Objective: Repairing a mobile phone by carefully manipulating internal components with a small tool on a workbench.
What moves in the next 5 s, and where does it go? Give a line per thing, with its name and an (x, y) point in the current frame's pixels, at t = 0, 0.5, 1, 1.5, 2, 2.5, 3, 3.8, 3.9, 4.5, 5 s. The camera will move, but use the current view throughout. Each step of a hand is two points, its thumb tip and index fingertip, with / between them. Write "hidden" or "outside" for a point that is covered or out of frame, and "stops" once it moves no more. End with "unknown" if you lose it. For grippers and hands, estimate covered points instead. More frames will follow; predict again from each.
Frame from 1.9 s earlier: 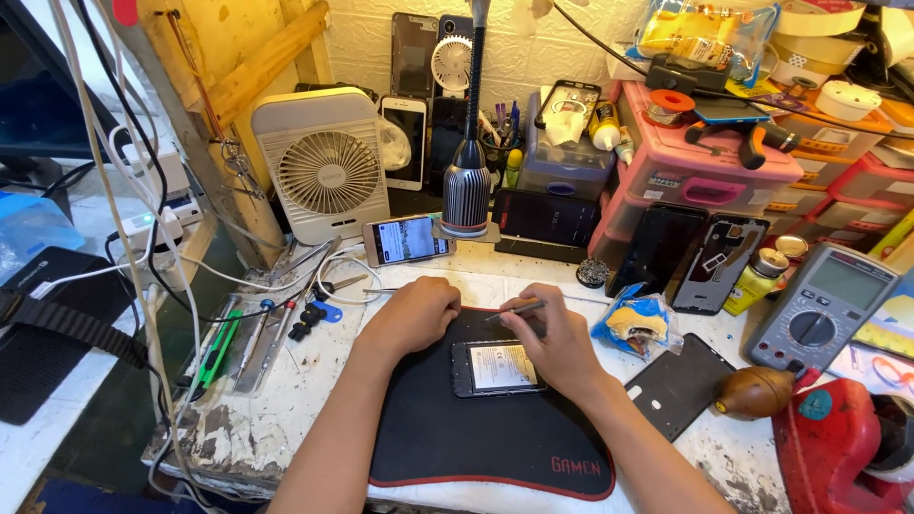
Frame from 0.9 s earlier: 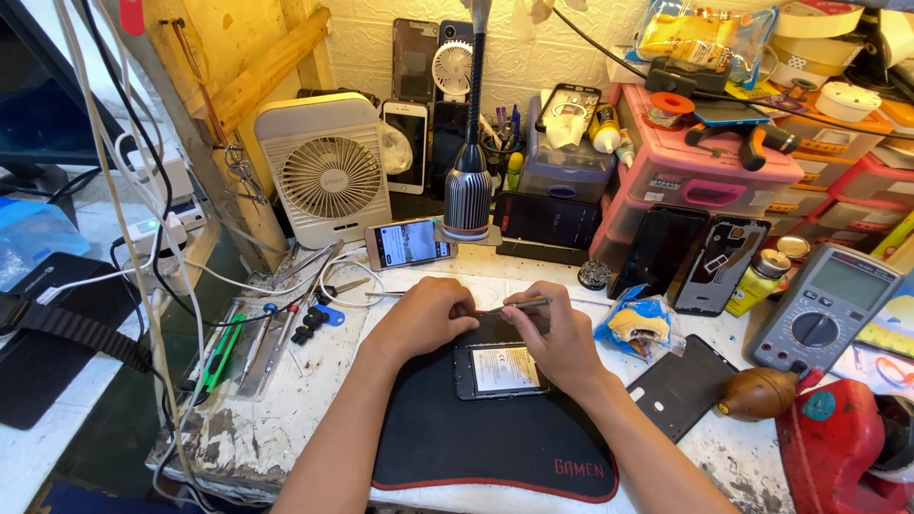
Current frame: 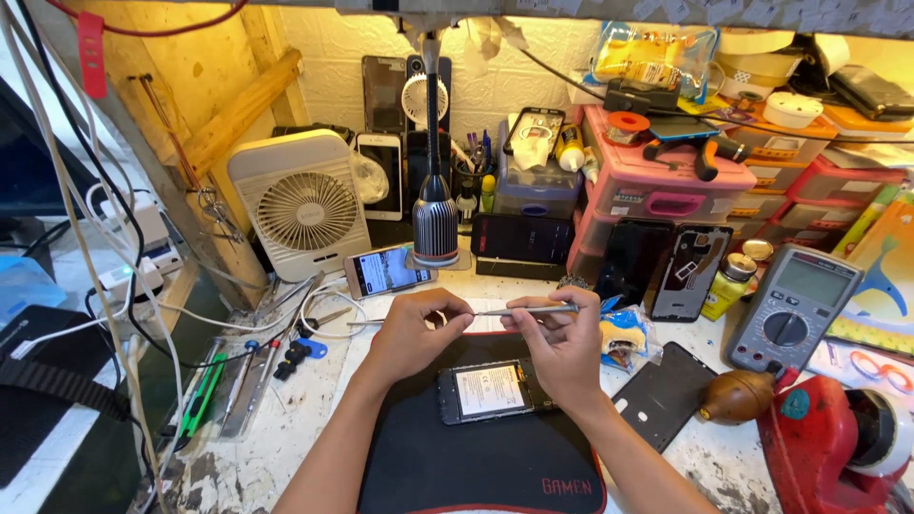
small silver screwdriver: (528, 310) (534, 310) (546, 309) (553, 337) (546, 337) (531, 341) (541, 337) (529, 339) (515, 337) (435, 333) (494, 305)
left hand: (469, 319)/(474, 313) (472, 317)/(475, 311) (498, 340)/(495, 318) (502, 411)/(503, 362) (498, 408)/(500, 361) (497, 406)/(498, 360) (492, 374)/(497, 364) (416, 315)/(419, 322) (408, 311)/(410, 320) (403, 302)/(399, 322) (443, 322)/(451, 316)
right hand: (520, 313)/(552, 296) (528, 313)/(560, 294) (527, 310)/(566, 293) (547, 344)/(544, 318) (540, 351)/(532, 321) (532, 358)/(518, 334) (534, 358)/(534, 325) (516, 351)/(529, 331) (499, 344)/(520, 326) (433, 343)/(438, 330) (486, 310)/(511, 295)

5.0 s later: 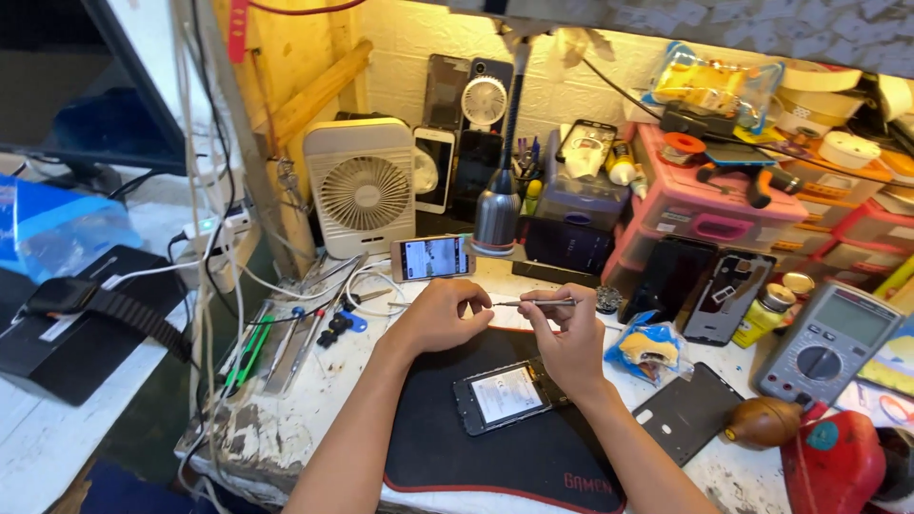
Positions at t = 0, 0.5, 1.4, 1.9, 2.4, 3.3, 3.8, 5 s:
small silver screwdriver: (537, 303) (554, 302) (565, 294) (571, 299) (563, 326) (551, 331) (549, 323) (559, 330)
left hand: (486, 313)/(493, 308) (505, 308)/(506, 298) (508, 301)/(514, 297) (522, 312)/(527, 302) (500, 321)/(501, 317) (500, 322)/(500, 322) (500, 322)/(499, 323) (512, 335)/(518, 329)
right hand: (529, 307)/(555, 295) (539, 302)/(567, 295) (556, 295)/(589, 280) (558, 297)/(592, 282) (559, 335)/(555, 304) (544, 341)/(538, 308) (531, 338)/(537, 307) (543, 340)/(548, 309)

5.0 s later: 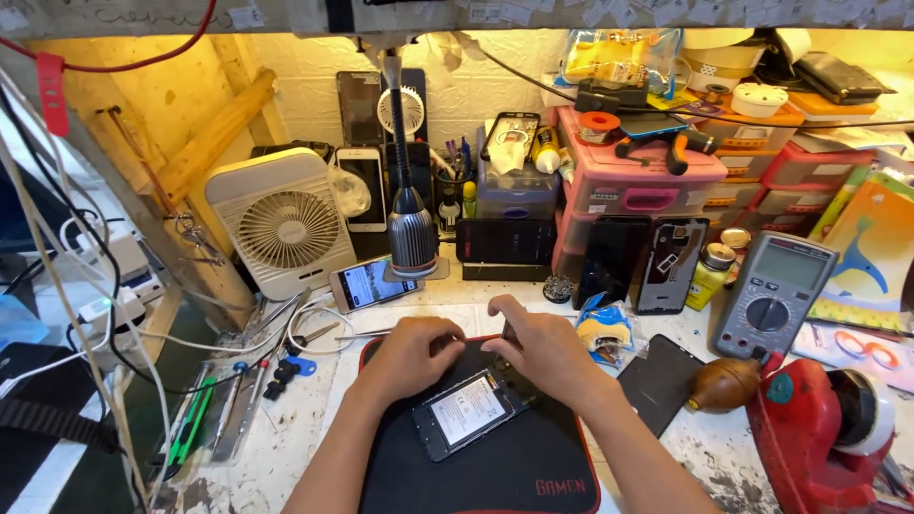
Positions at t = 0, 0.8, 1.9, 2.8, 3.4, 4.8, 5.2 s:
small silver screwdriver: (507, 333) (497, 336) (521, 355) (518, 356) (526, 328) (529, 321) (523, 327)
left hand: (460, 347)/(467, 338) (493, 361)/(497, 355) (520, 393)/(522, 385) (519, 395)/(521, 383) (504, 372)/(510, 354) (496, 355)/(505, 345) (498, 360)/(505, 347)
right hand: (492, 345)/(492, 313) (484, 340)/(480, 311) (524, 378)/(505, 339) (523, 381)/(502, 344) (527, 340)/(520, 307) (524, 341)/(521, 302) (523, 349)/(518, 307)

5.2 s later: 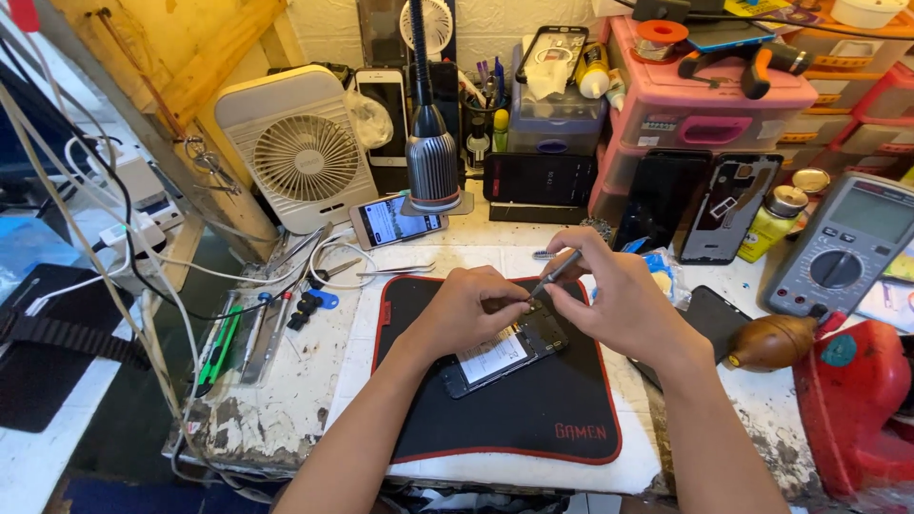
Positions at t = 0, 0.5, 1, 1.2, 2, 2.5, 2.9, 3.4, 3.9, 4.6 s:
small silver screwdriver: (554, 274) (566, 267) (550, 284) (550, 285) (537, 286) (535, 287) (541, 286) (483, 287) (472, 287) (512, 258)
opened phone with white battery: (501, 353) (505, 353) (498, 336) (498, 336) (496, 337) (493, 339) (495, 337) (488, 338) stops
left hand: (524, 307)/(532, 294) (526, 376)/(529, 300) (524, 350)/(508, 289) (525, 351)/(508, 289) (525, 353)/(509, 287) (523, 353)/(509, 288) (519, 346)/(508, 290) (422, 258)/(423, 252) (428, 260)/(428, 252) (474, 281)/(477, 264)
right hand: (552, 297)/(549, 252) (561, 284)/(562, 246) (549, 306)/(537, 267) (549, 307)/(534, 267) (544, 310)/(524, 272) (540, 306)/(530, 282) (538, 306)/(538, 277) (474, 296)/(479, 280) (461, 295)/(463, 277) (503, 260)/(524, 247)

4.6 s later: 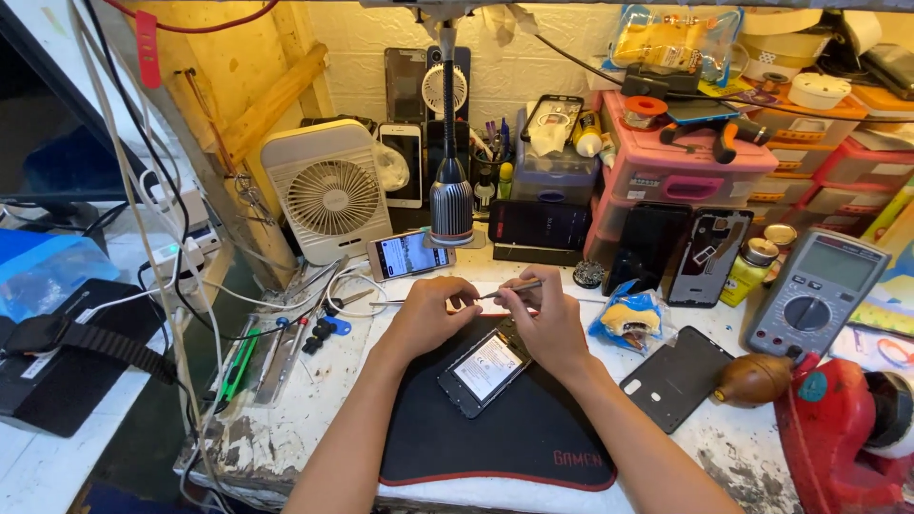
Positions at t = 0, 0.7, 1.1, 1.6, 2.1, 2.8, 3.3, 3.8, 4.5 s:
small silver screwdriver: (513, 290) (513, 289) (511, 290) (504, 296) (520, 301) (543, 312) (540, 319) (542, 317) (534, 316)
left hand: (477, 310)/(480, 295) (477, 306)/(479, 293) (479, 308)/(479, 296) (478, 313)/(477, 309) (497, 325)/(505, 315) (476, 306)/(480, 304) (475, 305)/(479, 302) (467, 301)/(472, 296) (468, 307)/(476, 307)
right hand: (504, 291)/(523, 280) (506, 291)/(525, 278) (504, 294)/(522, 278) (498, 305)/(502, 284) (514, 306)/(512, 280) (534, 328)/(526, 296) (536, 343)/(526, 309) (528, 331)/(531, 307) (531, 331)/(520, 302)

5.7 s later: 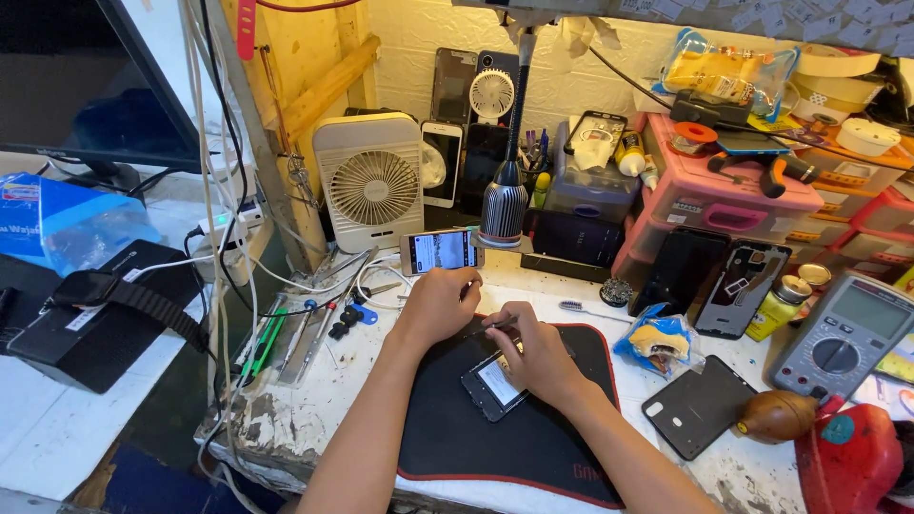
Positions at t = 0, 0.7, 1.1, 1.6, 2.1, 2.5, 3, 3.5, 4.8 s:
small silver screwdriver: (494, 326) (496, 325) (494, 323) (506, 316) (541, 306) (542, 306) (543, 307) (548, 312) (570, 310)
left hand: (475, 284)/(479, 280) (478, 285)/(479, 280) (477, 284)/(479, 279) (478, 290)/(482, 284) (509, 327)/(512, 307) (506, 320)/(511, 312) (507, 320)/(513, 315) (520, 331)/(524, 322) (502, 308)/(505, 305)
right hand: (492, 332)/(498, 317) (492, 332)/(496, 313) (491, 329)/(495, 312) (503, 322)/(514, 308) (538, 311)/(554, 299) (536, 313)/(553, 298) (536, 313)/(551, 295) (540, 318)/(547, 297) (564, 318)/(560, 286)

